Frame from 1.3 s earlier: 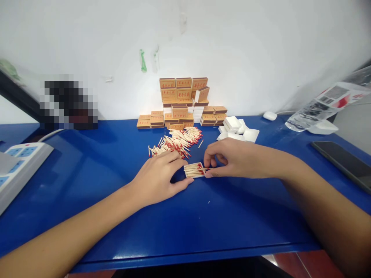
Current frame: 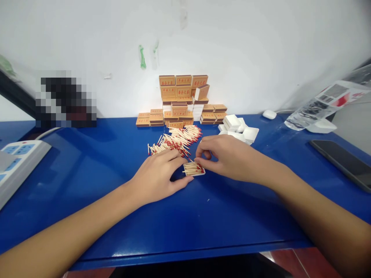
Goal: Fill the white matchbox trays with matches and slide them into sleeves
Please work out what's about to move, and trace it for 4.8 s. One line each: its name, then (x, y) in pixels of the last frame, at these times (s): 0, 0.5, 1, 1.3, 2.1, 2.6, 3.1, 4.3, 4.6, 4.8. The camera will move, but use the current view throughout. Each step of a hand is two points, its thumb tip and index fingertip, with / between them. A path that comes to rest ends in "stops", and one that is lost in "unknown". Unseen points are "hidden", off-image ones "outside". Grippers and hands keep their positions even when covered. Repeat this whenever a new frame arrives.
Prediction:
left hand: (191, 176)/(187, 166) (196, 180)/(181, 169) (192, 174)/(180, 167) (191, 174)/(181, 166) (190, 173)/(180, 170) (189, 175)/(181, 169) (190, 175)/(184, 166) (190, 175)/(185, 166) (191, 177)/(186, 167) (194, 182)/(188, 170)
right hand: (199, 160)/(203, 163) (191, 155)/(194, 160) (189, 161)/(191, 162) (193, 163)/(193, 164) (199, 167)/(185, 172) (203, 172)/(188, 178) (203, 166)/(193, 171) (200, 165)/(192, 168) (199, 142)/(197, 144) (196, 136)/(195, 139)

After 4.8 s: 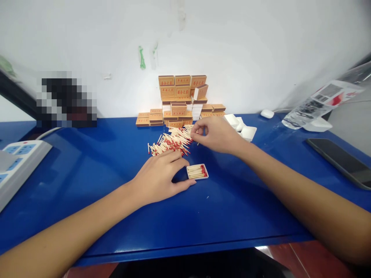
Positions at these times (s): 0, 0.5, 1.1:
red-tipped wooden match: hidden (185, 135) (191, 159)
right hand: (195, 136)/(194, 138) (188, 137)/(190, 137) (194, 162)/(200, 165)

